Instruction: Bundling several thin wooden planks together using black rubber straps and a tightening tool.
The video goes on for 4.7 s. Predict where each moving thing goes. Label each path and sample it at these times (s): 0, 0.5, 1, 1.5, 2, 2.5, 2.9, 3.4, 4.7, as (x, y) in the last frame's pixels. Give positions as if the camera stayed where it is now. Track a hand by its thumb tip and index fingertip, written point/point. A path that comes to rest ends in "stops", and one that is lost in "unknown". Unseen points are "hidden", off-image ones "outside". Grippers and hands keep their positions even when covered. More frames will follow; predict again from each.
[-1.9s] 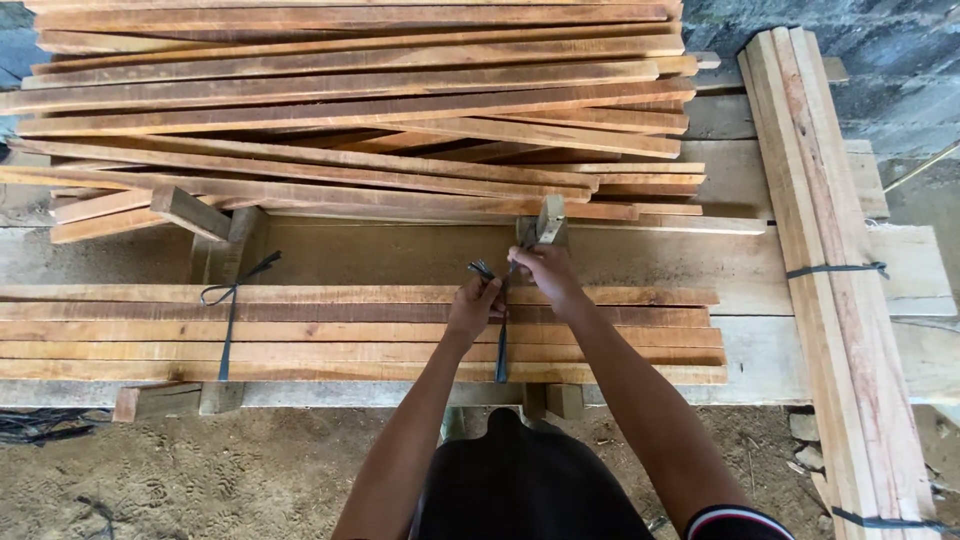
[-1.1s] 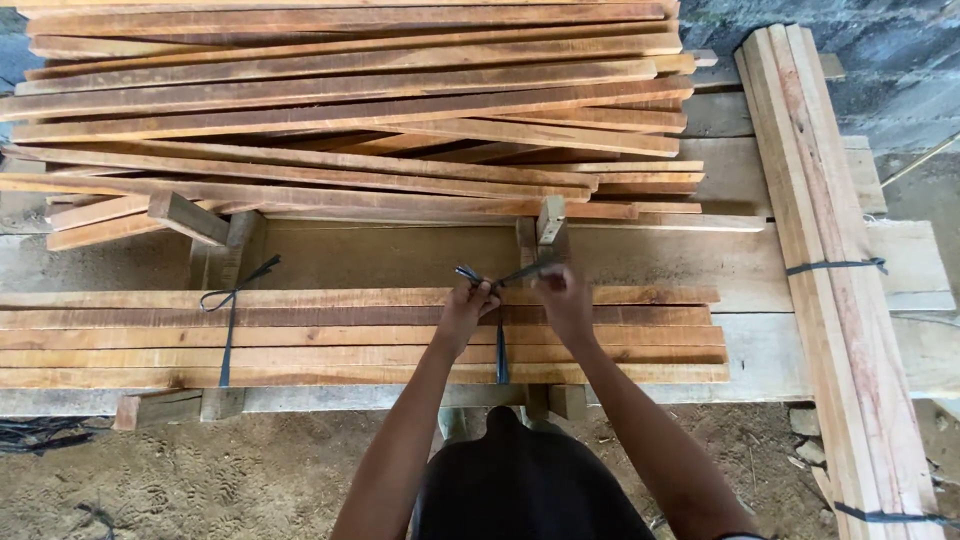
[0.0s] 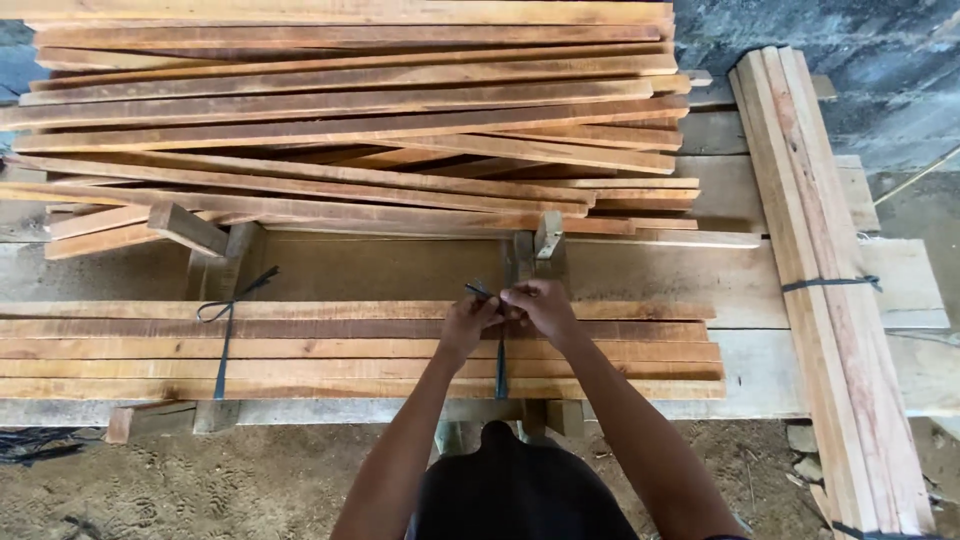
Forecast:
left hand: (495, 298)/(495, 305) (504, 298)/(502, 302) (510, 300)/(507, 306) (500, 297)/(496, 302) (503, 297)/(493, 300) (489, 277)/(495, 292) (493, 277)/(501, 294) (500, 318)/(505, 329) (476, 315)/(481, 299)
right hand: (505, 294)/(509, 293) (504, 290)/(512, 295) (506, 298)/(512, 297) (507, 286)/(519, 292) (507, 289)/(520, 300) (509, 254)/(504, 268) (509, 245)/(511, 257) (507, 239)/(503, 261) (490, 281)/(507, 294)

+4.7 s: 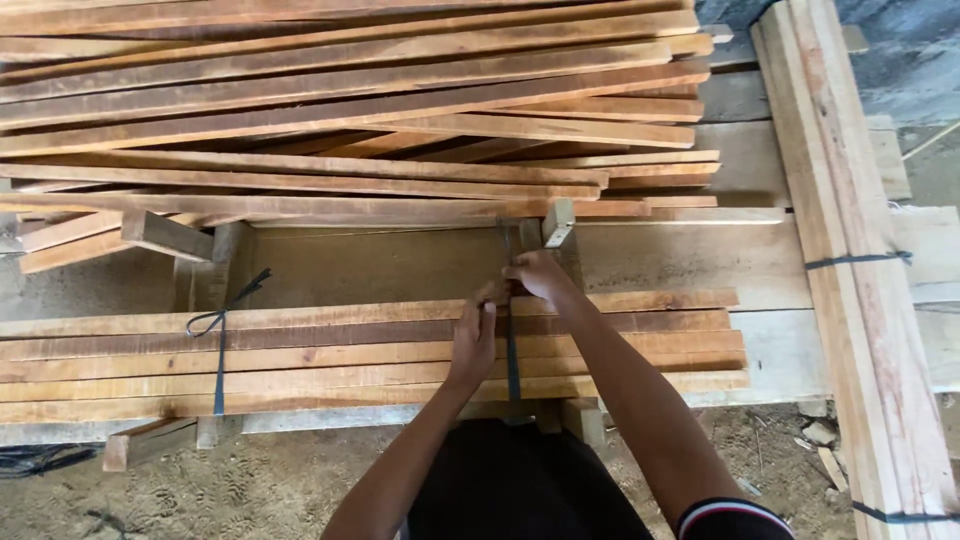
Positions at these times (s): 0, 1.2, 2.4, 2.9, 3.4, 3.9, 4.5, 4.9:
black rubber strap: (510, 330) (511, 327) (513, 337) (511, 349) (504, 345) (516, 365) (511, 346) (514, 381)
left hand: (489, 305)/(494, 287) (495, 278)/(509, 295) (505, 291)/(509, 310) (502, 300)/(506, 321) (489, 299)/(491, 315) (519, 321)/(527, 313) (491, 292)/(499, 313) (521, 320)/(529, 322)
right hand: (501, 266)/(519, 279) (517, 220)/(514, 235) (498, 246)/(500, 261) (470, 259)/(489, 278) (486, 241)/(497, 261) (474, 263)/(485, 271) (484, 237)/(493, 257) (474, 259)/(484, 274)

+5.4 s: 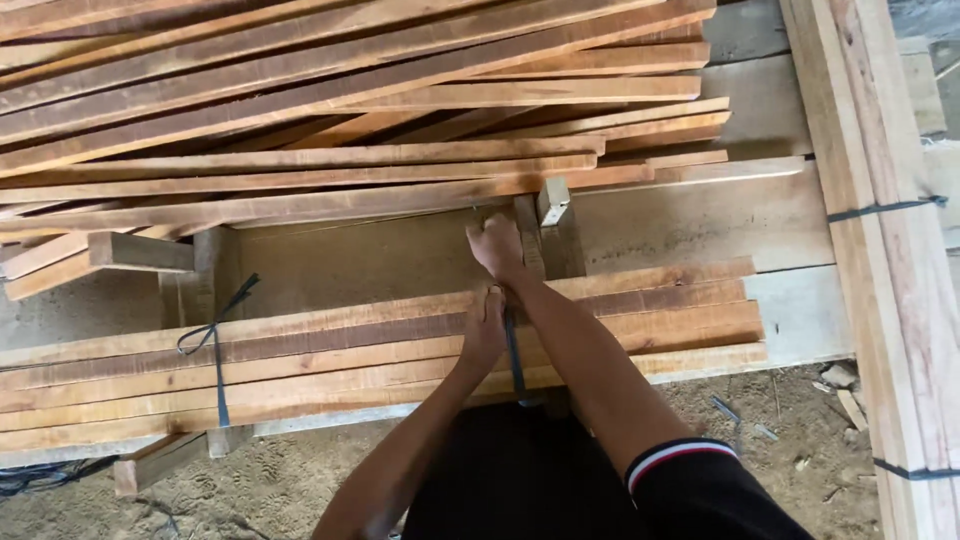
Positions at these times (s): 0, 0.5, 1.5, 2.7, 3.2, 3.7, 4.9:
black rubber strap: (511, 339) (524, 353) (511, 322) (509, 315) stops
left hand: (497, 288)/(506, 304) (519, 296)/(523, 304) (482, 254)/(489, 261) (490, 255)/(500, 278) (509, 274)/(508, 267) (507, 275)/(506, 268) (499, 282)/(498, 267)
right hand: (475, 221)/(486, 240) (476, 237)/(488, 246) (503, 290)/(510, 285) (511, 279)/(495, 286) (535, 263)/(525, 237) (502, 247)/(507, 199) (512, 286)/(505, 273)

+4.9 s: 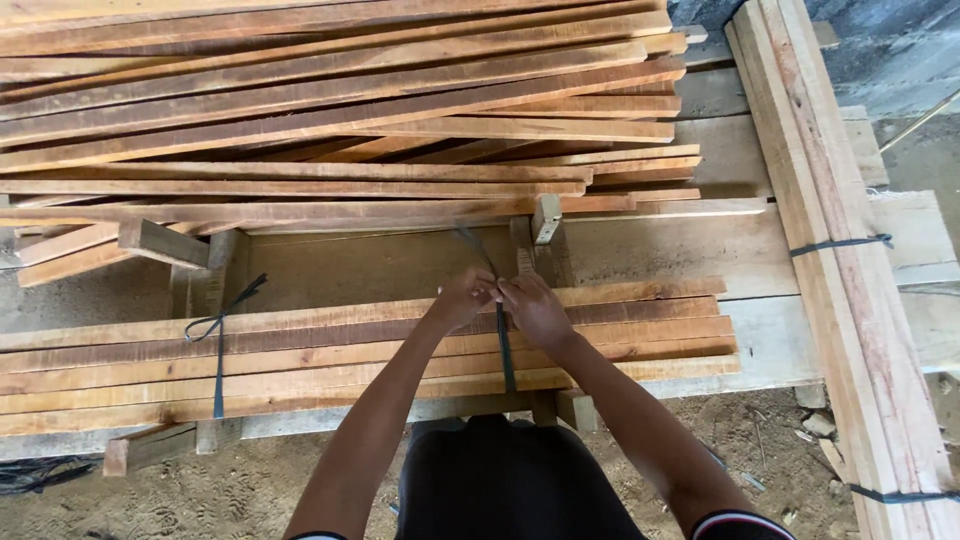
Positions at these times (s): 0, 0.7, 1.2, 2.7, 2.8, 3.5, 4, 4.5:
left hand: (494, 295)/(493, 282) (492, 293)/(481, 278) (494, 291)/(478, 288) (497, 296)/(488, 300) (494, 302)/(485, 306) (499, 295)/(485, 302) (496, 309)/(494, 308) (495, 308)/(492, 309)
right hand: (507, 297)/(500, 285) (501, 295)/(495, 288) (499, 293)/(510, 300) (518, 289)/(518, 288) (517, 283)/(516, 284) (498, 270)/(502, 269) (492, 273)/(508, 282) (502, 283)/(508, 277)

